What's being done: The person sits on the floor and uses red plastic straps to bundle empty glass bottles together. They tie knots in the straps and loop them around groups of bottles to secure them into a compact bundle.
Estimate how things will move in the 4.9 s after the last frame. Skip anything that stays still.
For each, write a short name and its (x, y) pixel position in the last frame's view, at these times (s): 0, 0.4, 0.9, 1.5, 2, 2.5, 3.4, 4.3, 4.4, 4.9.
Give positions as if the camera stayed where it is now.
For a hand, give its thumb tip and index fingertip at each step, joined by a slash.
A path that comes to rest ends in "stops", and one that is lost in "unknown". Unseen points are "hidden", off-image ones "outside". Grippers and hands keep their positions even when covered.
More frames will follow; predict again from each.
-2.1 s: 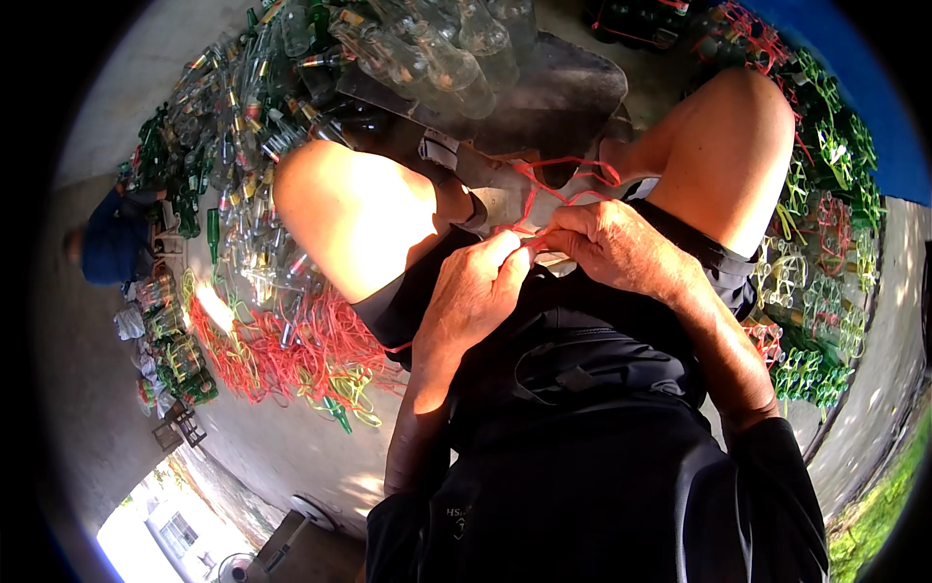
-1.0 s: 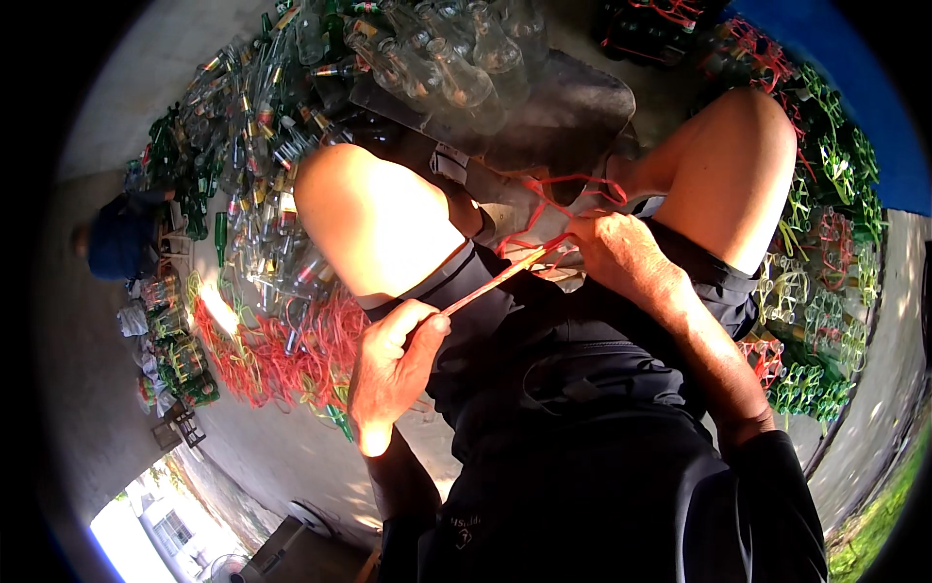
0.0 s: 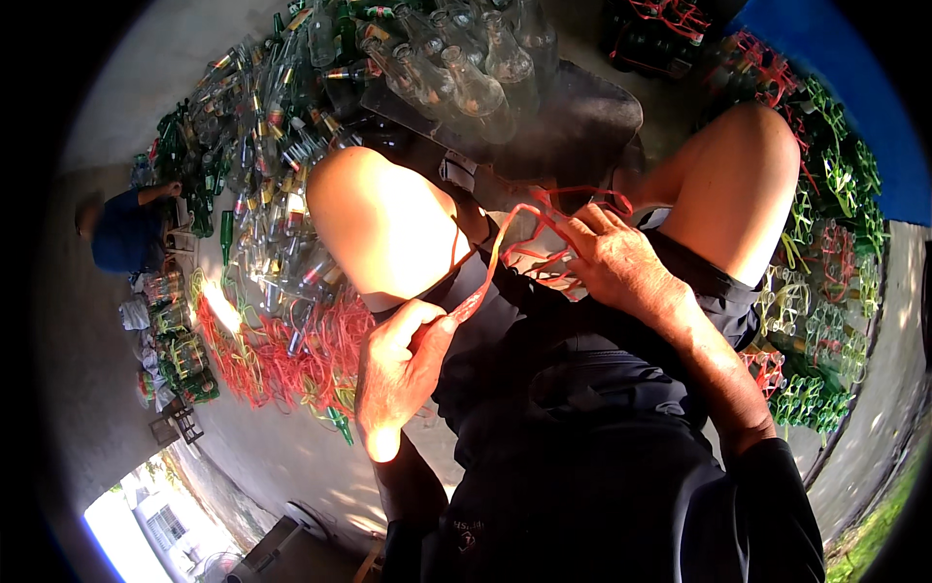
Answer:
red plastic strap: (513, 219) (486, 293) (493, 250) (495, 280) (502, 271) (504, 267) (503, 274) (520, 287) (529, 282) (547, 299)
left hand: (451, 321)/(446, 324) (470, 312)/(465, 297) (464, 308)/(457, 286) (483, 292)/(485, 282) (498, 281)/(494, 273) (496, 281)/(495, 279) (489, 281)/(487, 280) (491, 280)/(487, 283) (491, 283)/(487, 284) (504, 285)/(499, 285)
right hand: (577, 268)/(569, 240) (517, 297)/(513, 284) (564, 234)/(557, 240) (525, 287)/(516, 261) (525, 288)/(523, 265) (529, 293)/(517, 283) (526, 289)/(531, 281) (554, 290)/(569, 295) (578, 276)/(579, 282) (582, 321)/(598, 306)

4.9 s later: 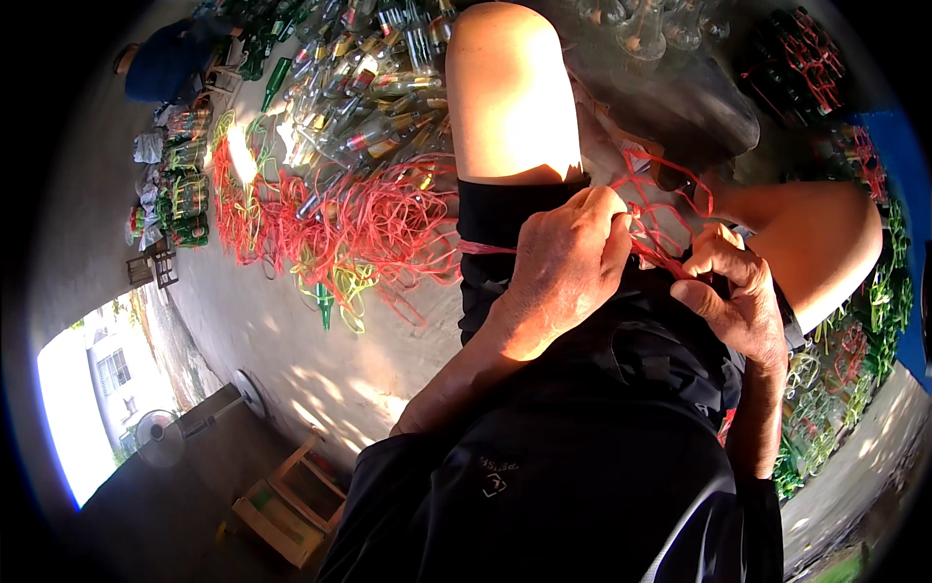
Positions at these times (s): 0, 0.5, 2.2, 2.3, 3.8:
red plastic strap: (654, 252) (665, 254) (728, 238) (731, 239) (769, 279)
left hand: (616, 219)/(613, 217) (617, 221)/(611, 217) (597, 206)/(592, 208) (598, 207)/(594, 208) (624, 212)/(605, 216)
right hand: (676, 289)/(696, 282) (739, 318)/(747, 300) (923, 347)/(905, 351) (924, 350)/(907, 353) (925, 358)/(915, 349)

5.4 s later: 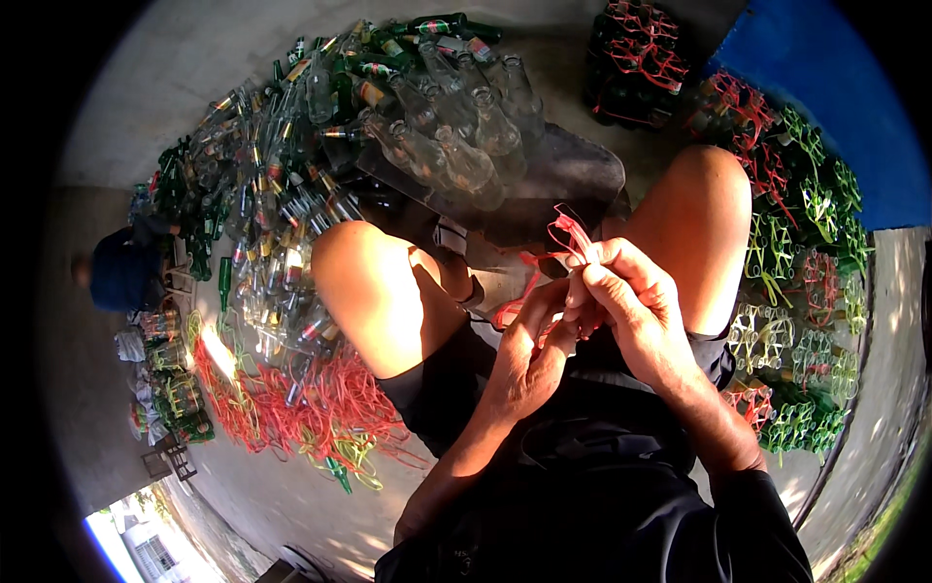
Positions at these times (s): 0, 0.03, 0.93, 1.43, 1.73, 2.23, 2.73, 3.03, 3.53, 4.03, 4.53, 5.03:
red plastic strap: (574, 251) (575, 247) (551, 291) (539, 260) (520, 167) (418, 63) (397, 72) (410, 112) (425, 207) (456, 230) (489, 260) (432, 195)
left hand: (575, 315)/(579, 285) (576, 313)/(582, 286) (538, 303)/(538, 311) (502, 274)/(501, 280) (440, 209)/(445, 221) (337, 130)/(347, 145) (342, 131)/(349, 140) (375, 151)/(378, 159) (398, 164)/(403, 168) (410, 180)/(421, 187) (423, 199)/(428, 203) (467, 213)/(443, 205)
right hand: (598, 265)/(578, 268) (596, 263)/(576, 264) (557, 309)/(548, 286) (603, 262)/(592, 252) (611, 136)/(612, 139) (519, 8)/(529, 19) (457, 26)/(470, 29) (479, 57)/(484, 57) (504, 90)/(507, 93) (533, 100)/(534, 101) (548, 113)/(543, 119) (554, 123)/(549, 123)

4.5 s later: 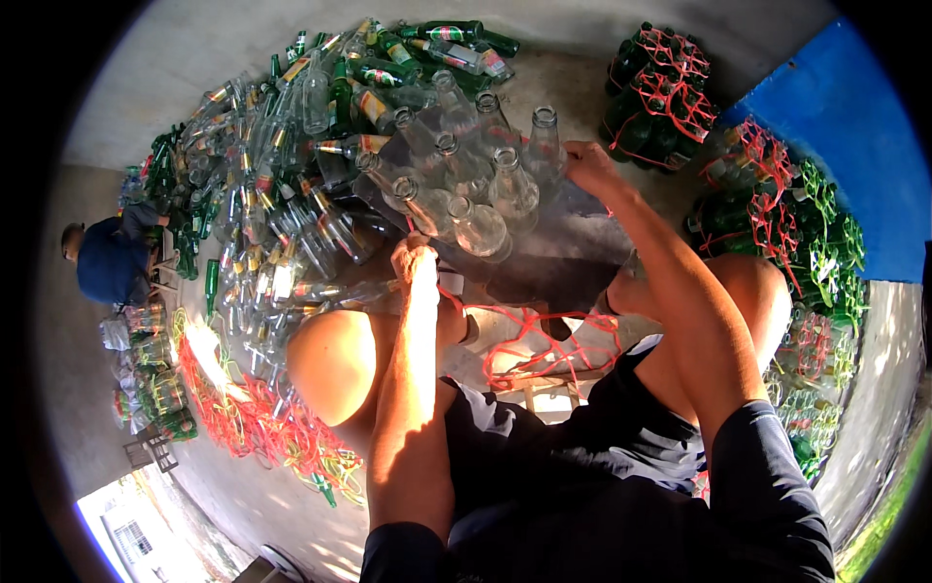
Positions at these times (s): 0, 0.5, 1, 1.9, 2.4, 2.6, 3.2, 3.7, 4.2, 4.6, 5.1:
red plastic strap: (488, 309) (432, 235) (436, 233) (538, 338) (539, 336) (537, 337) (536, 340) stops
left hand: (421, 237)/(426, 240) (468, 257)/(442, 244) (507, 247)/(458, 244) (510, 246)/(463, 241) (505, 250)/(466, 240) (497, 252)/(473, 248) (479, 254)/(449, 229) (464, 242)/(442, 227) (474, 250)/(447, 229) (475, 253)/(448, 231) (469, 249)/(452, 243)
right hand: (565, 155)/(558, 159) (570, 166)/(564, 164) (569, 170)/(563, 164) (566, 193)/(566, 189) (571, 202)/(569, 199) (571, 209)/(571, 207) (569, 233)/(567, 231) (561, 242)/(557, 237) (561, 228)/(560, 228) (559, 222)/(560, 223) (560, 218)/(553, 220)

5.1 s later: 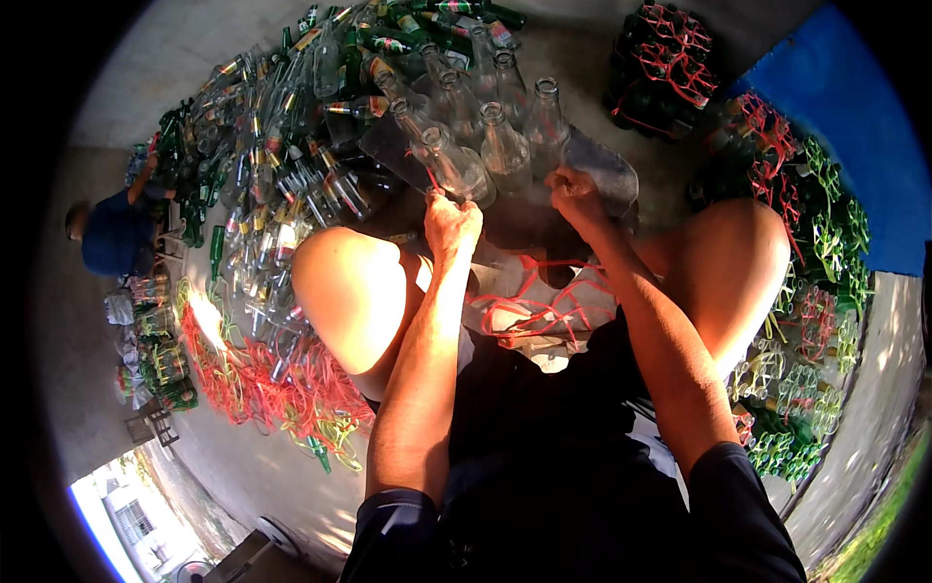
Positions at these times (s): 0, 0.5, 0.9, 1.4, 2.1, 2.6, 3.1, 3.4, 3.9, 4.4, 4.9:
red plastic strap: (524, 296) (469, 215) (540, 203) (549, 190) (548, 185) (547, 178) (548, 179) (549, 187) (546, 177) stops
left hand: (463, 203)/(447, 199) (482, 222)/(494, 223) (532, 198)/(544, 203) (546, 185)/(558, 187) (552, 188)/(557, 182) (549, 200)/(555, 201) (553, 184)/(556, 190) (535, 170)/(545, 170) (552, 196)/(544, 183) (546, 195)/(538, 187) (543, 200)/(542, 189)
right hand: (552, 174)/(545, 177) (552, 188)/(544, 197) (559, 198)/(554, 207) (565, 217)/(558, 222) (568, 184)/(566, 184) (561, 174)/(560, 180) (558, 173)/(558, 177) (556, 175)/(554, 177) (560, 175)/(556, 181) (554, 177)/(553, 181) (551, 180)/(549, 182)

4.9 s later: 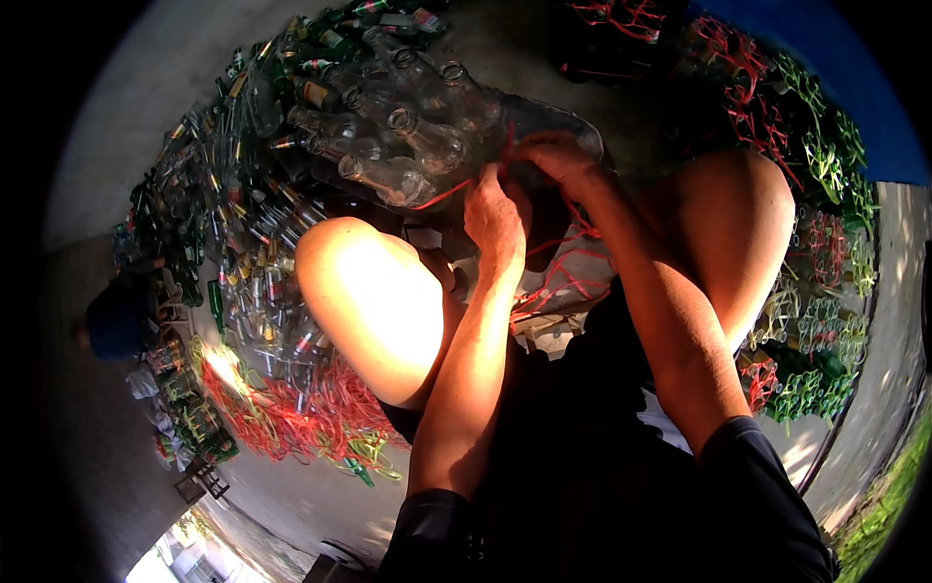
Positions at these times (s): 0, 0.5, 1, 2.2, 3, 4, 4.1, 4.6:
red plastic strap: (502, 157) (505, 157) (503, 157) (508, 149) (503, 146) (506, 146) (509, 146) (512, 141)
left hand: (505, 179)/(502, 168) (509, 180)/(502, 165) (503, 174)/(492, 158) (510, 159)/(516, 162) (497, 166)/(502, 169) (532, 173)/(538, 172) (524, 168)/(528, 162) (517, 138)/(518, 144)
right hand: (511, 155)/(510, 157) (510, 153)/(509, 157) (514, 151)/(512, 156) (521, 120)/(517, 118) (512, 110)/(510, 109) (518, 157)/(520, 152) (521, 155)/(523, 153) (531, 149)/(531, 151)

